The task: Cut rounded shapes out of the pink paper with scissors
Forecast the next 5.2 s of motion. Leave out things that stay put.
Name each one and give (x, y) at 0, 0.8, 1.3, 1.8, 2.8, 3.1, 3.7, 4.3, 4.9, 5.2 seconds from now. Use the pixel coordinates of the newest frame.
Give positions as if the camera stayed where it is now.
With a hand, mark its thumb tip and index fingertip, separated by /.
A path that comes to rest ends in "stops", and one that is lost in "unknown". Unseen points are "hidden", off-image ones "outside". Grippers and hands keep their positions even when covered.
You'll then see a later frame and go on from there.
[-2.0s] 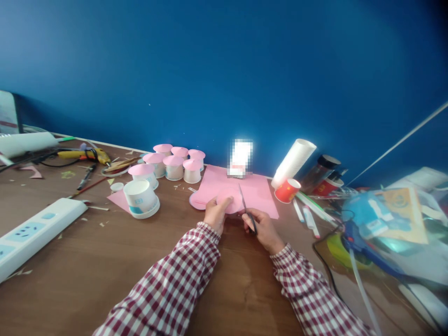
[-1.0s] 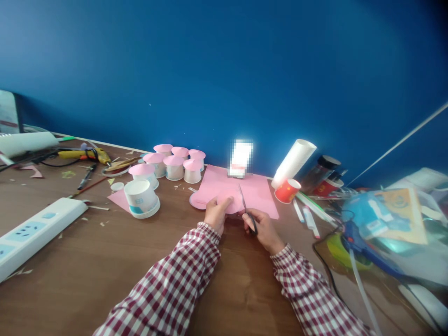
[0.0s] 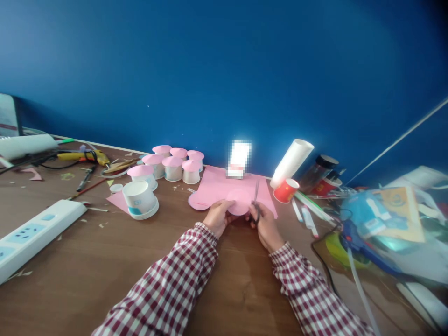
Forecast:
black-handled scissors: (255, 203) (279, 201) (275, 200) (269, 202) (225, 205) (215, 203) (215, 206) (217, 210) stops
round pink paper cutout: (238, 203) (194, 200) (186, 207) (192, 206) (197, 200) stops
pink paper trimmings: (239, 212) (239, 212) (239, 212) (239, 212) (239, 212) (239, 212) (232, 207) (239, 201) hidden hidden
left hand: (235, 200)/(237, 201) (193, 201)/(186, 187) (184, 206)/(177, 191) (207, 206)/(193, 184) (231, 200)/(236, 202) (220, 193)/(225, 198) (217, 196)/(223, 202) (221, 199)/(226, 204) stops
right hand: (250, 205)/(248, 203) (271, 201)/(272, 195) (267, 201)/(267, 196) (261, 201)/(261, 197) (232, 227)/(229, 211) (249, 208)/(251, 198) (231, 203)/(234, 191) (239, 203)/(236, 198) (250, 299)/(248, 277) (240, 284)/(239, 271)

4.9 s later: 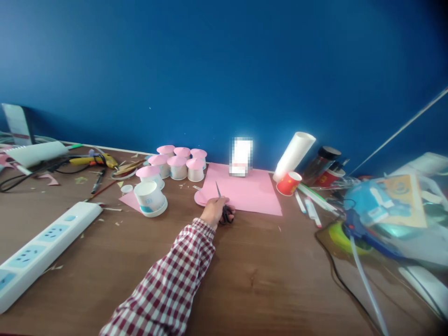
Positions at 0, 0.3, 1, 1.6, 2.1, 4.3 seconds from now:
right hand: (258, 285)/(255, 265) (248, 272)/(246, 261) (246, 204)/(246, 204) (255, 205)/(254, 206) (262, 216)/(261, 218) unknown

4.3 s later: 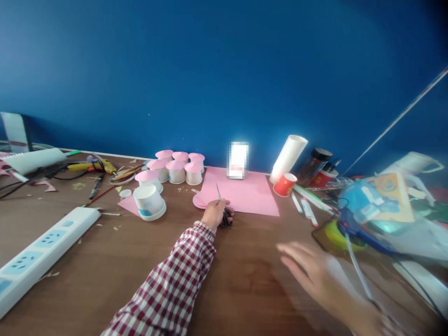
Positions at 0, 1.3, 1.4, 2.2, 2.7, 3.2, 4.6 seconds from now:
black-handled scissors: (222, 207) (222, 206) (222, 206) (234, 207) (239, 203) stops
round pink paper cutout: (201, 200) (201, 200) (201, 200) (201, 200) (205, 202) (208, 202) (211, 201)
left hand: (226, 198)/(230, 202) (225, 196)/(229, 199) (224, 197)/(229, 199) (235, 198)/(241, 194) (204, 193)/(205, 186) (196, 192)/(198, 187) (209, 194)/(207, 197)

